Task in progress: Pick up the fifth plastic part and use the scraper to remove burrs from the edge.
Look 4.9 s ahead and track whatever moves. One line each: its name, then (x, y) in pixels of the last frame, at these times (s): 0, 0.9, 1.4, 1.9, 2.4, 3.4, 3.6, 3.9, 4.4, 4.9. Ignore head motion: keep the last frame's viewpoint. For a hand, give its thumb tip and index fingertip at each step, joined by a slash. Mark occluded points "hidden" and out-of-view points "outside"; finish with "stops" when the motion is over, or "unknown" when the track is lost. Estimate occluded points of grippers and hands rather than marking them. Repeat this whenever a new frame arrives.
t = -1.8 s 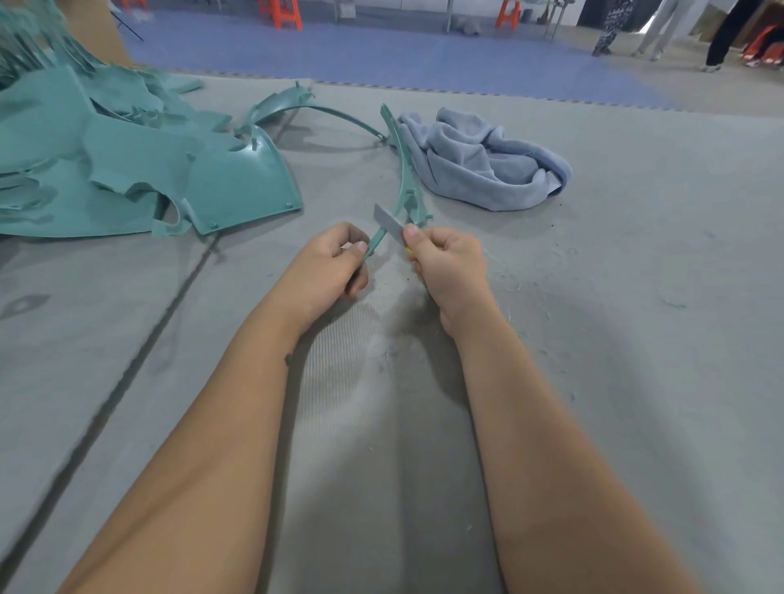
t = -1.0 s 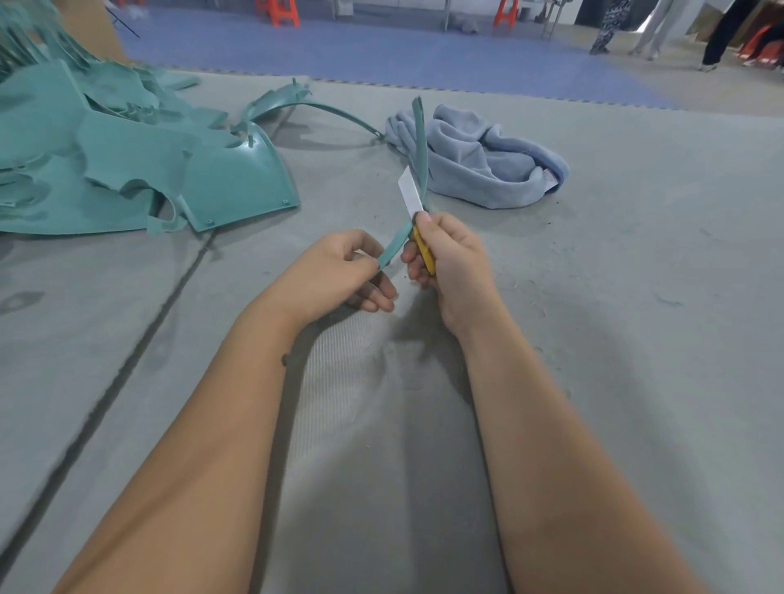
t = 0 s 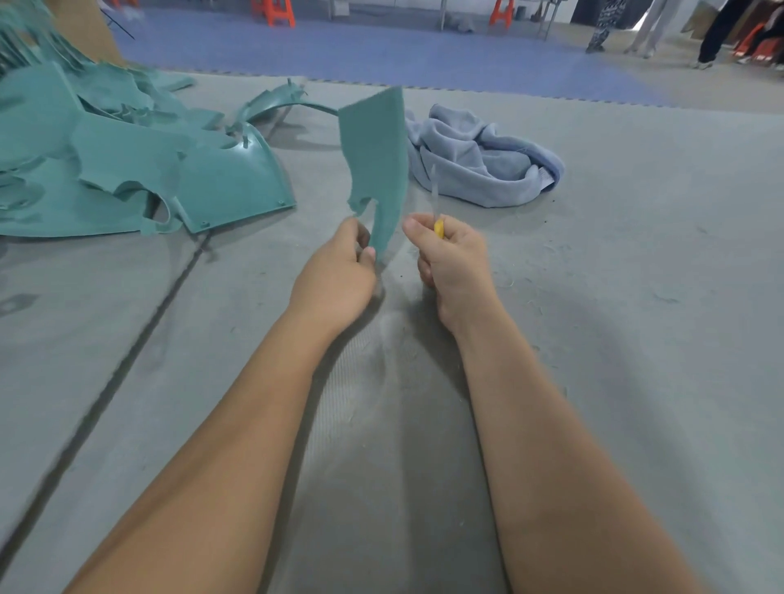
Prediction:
curved teal plastic part: (379, 159) (421, 145) (410, 157) (400, 166) (404, 166) (434, 177) (430, 186) (427, 178) (441, 189) (447, 169)
yellow-handled scraper knife: (437, 217) (419, 225) (457, 216) (451, 212) (380, 241) (425, 215) (388, 239) (417, 218) (472, 201) (440, 199)
left hand: (368, 243)/(368, 246) (366, 242)/(368, 242) (361, 244)/(361, 247) (357, 237)/(358, 243) (346, 240)/(373, 248) (360, 247)/(389, 262) (359, 246)/(386, 261) (357, 247)/(382, 263) (360, 253)/(381, 270) (373, 234)/(368, 265)
right hand: (404, 225)/(409, 232) (391, 231)/(420, 259) (425, 219)/(428, 234) (464, 191)/(429, 228) (389, 236)/(396, 267) (429, 213)/(433, 245) (400, 233)/(410, 262) (423, 219)/(429, 247) (471, 208)/(466, 233) (426, 197)/(442, 233)

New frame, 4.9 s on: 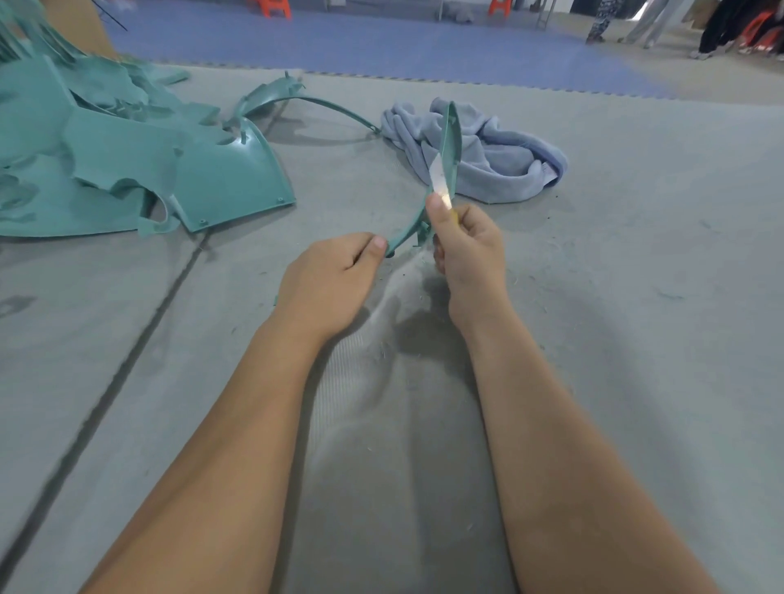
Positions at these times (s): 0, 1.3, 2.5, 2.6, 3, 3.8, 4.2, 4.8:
curved teal plastic part: (451, 165) (414, 192) (415, 192) (414, 192) (413, 195) (411, 187) (417, 201) (422, 194)
yellow-handled scraper knife: (445, 196) (436, 212) (457, 130) (453, 130) (453, 139) (455, 145) (442, 136) (443, 113)
left hand: (376, 232)/(371, 263) (395, 238)/(386, 253) (377, 245)/(375, 242) (377, 246)/(375, 242) (376, 246)/(374, 246) (376, 240)/(371, 243) (377, 234)/(378, 237) (373, 227)/(377, 215)
right hand: (430, 194)/(447, 232) (438, 201)/(428, 218) (467, 138)/(453, 142) (463, 138)/(449, 142) (462, 148)/(449, 150) (461, 155)/(453, 160) (449, 138)/(438, 147) (454, 115)/(444, 128)

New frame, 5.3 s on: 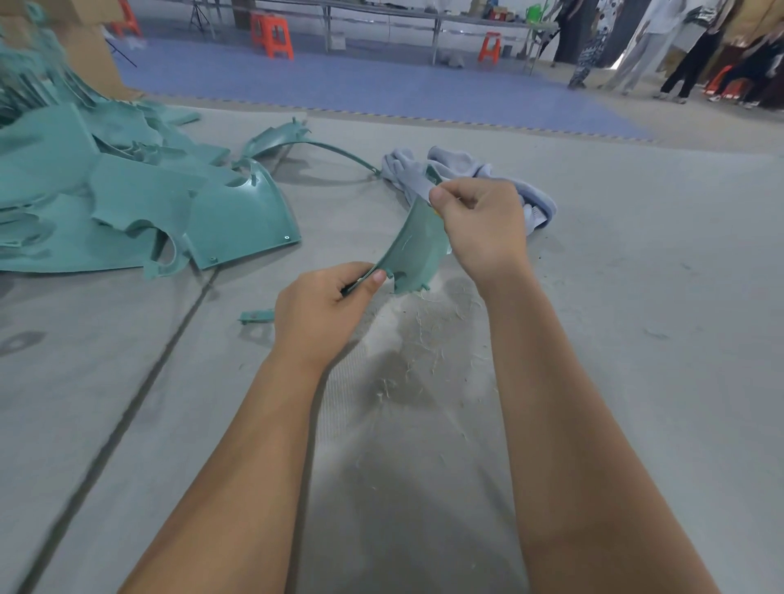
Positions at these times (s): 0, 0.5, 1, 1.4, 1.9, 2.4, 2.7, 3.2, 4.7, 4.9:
curved teal plastic part: (418, 246) (417, 251) (412, 255) (409, 259) (408, 260) (408, 249) (407, 250) (427, 221) (420, 235) (427, 229)
yellow-handled scraper knife: (425, 190) (423, 209) (412, 225) (405, 234) (410, 237) (427, 221) (421, 219) (407, 241) (371, 281) (398, 253)
left hand: (376, 270)/(379, 258) (375, 270)/(380, 265) (374, 269)/(381, 266) (376, 270)/(380, 268) (375, 267)/(382, 275) (374, 265)/(377, 257) (367, 281)/(377, 267) (368, 280)/(345, 308) (371, 272)/(342, 314) (383, 276)/(340, 315)
right hand: (436, 193)/(432, 216) (437, 208)/(436, 233) (425, 225)/(429, 253) (419, 236)/(437, 268) (421, 239)/(446, 266) (434, 229)/(423, 234) (432, 225)/(420, 233) (417, 250)/(416, 279) (380, 277)/(381, 302) (404, 258)/(403, 288)

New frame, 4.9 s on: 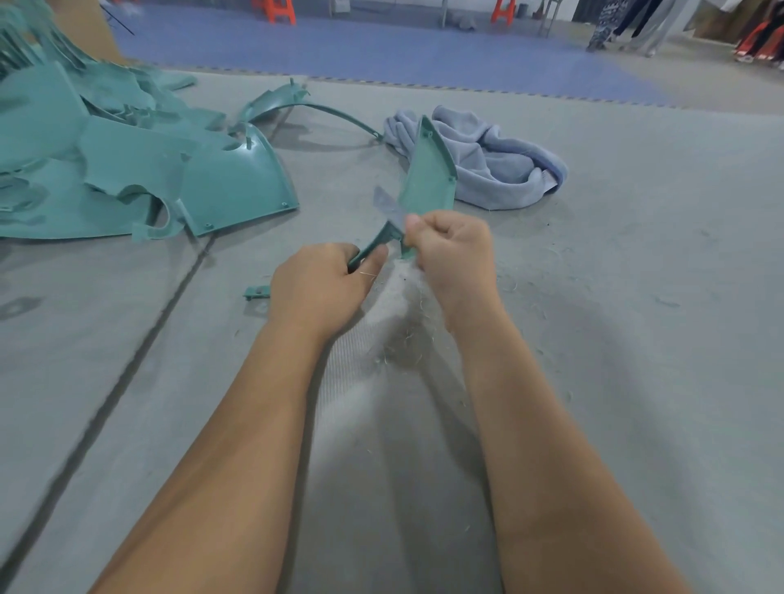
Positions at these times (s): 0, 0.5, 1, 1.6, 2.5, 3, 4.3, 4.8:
curved teal plastic part: (428, 190) (423, 190) (430, 206) (414, 226) (430, 230) (449, 189) (427, 167) (461, 145)
yellow-handled scraper knife: (397, 216) (398, 217) (478, 184) (446, 190) (472, 205) (439, 217) (523, 209) (556, 217)
left hand: (382, 241)/(338, 282) (380, 239)/(337, 284) (385, 253)/(340, 291) (381, 251)/(337, 288) (389, 262)/(340, 289) (380, 243)/(344, 286) (351, 246)/(342, 245) (329, 223)/(354, 202)
right hand: (404, 222)/(403, 253) (410, 212)/(409, 243) (477, 190)/(471, 213) (418, 213)/(420, 210) (434, 182)/(474, 232) (393, 223)/(454, 246) (482, 196)/(481, 217) (512, 185)/(504, 173)

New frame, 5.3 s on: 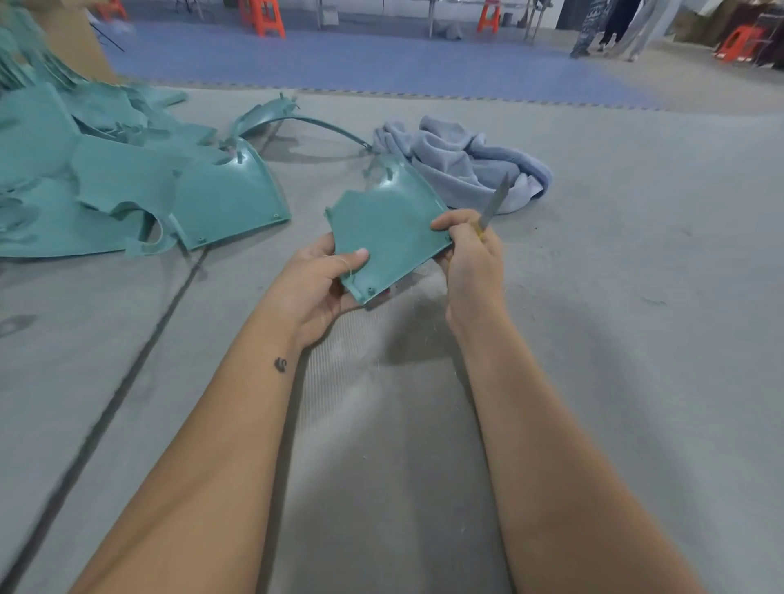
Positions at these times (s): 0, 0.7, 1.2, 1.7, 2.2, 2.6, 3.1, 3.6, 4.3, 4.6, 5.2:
curved teal plastic part: (386, 228) (360, 224) (347, 207) (350, 209) (352, 208) (353, 209) (352, 208) (352, 208) (341, 202) (364, 210) (354, 200)
yellow-handled scraper knife: (488, 217) (413, 225) (418, 226) (420, 225) (400, 234) (409, 230) (397, 238) (404, 234) (419, 234) (401, 241) (362, 275)
left hand: (363, 257)/(373, 233) (349, 243)/(347, 228) (321, 235)/(328, 221) (316, 237)/(326, 221) (318, 238)/(327, 224) (319, 238)/(325, 222) (316, 238)/(321, 222) (318, 239)/(323, 222) (312, 241)/(320, 222) (341, 249)/(350, 223) (334, 244)/(338, 228)
right hand: (447, 234)/(433, 228) (399, 229)/(395, 245) (425, 228)/(409, 252) (426, 231)/(412, 256) (411, 239)/(401, 262) (417, 237)/(408, 262) (402, 245)/(398, 273) (410, 237)/(397, 261) (419, 232)/(404, 253) (411, 229)/(380, 262) (376, 268)/(376, 285)

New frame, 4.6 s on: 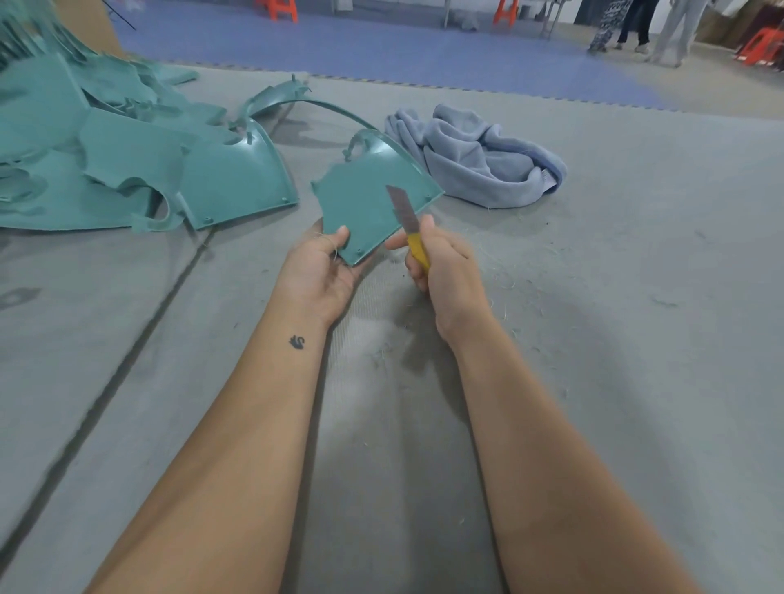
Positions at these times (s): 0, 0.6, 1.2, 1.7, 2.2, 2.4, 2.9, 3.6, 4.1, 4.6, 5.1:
curved teal plastic part: (374, 196) (364, 185) (363, 187) (378, 200) (380, 184) (375, 188) (376, 183) (382, 185) (381, 188) (384, 191) (358, 181)
yellow-handled scraper knife: (410, 229) (369, 262) (369, 264) (444, 220) (371, 247) (415, 232) (359, 248) (357, 247) (357, 252) (459, 199) (442, 205)
left hand: (349, 235)/(358, 208) (341, 229)/(346, 213) (343, 232)/(348, 210) (355, 240)/(358, 214) (351, 231)/(368, 212) (348, 231)/(370, 219) (346, 232)/(378, 224) (354, 236)/(377, 232) (351, 234)/(373, 227) (346, 232)/(370, 223) (342, 236)/(343, 204)
right hand: (420, 217)/(388, 249) (383, 255)/(382, 273) (382, 258)/(381, 276) (448, 220)/(438, 232) (382, 247)/(380, 258) (419, 219)/(412, 228) (371, 248)/(369, 256) (371, 246)/(369, 257) (371, 249)/(368, 259) (460, 203)/(452, 210) (452, 214)/(442, 222)

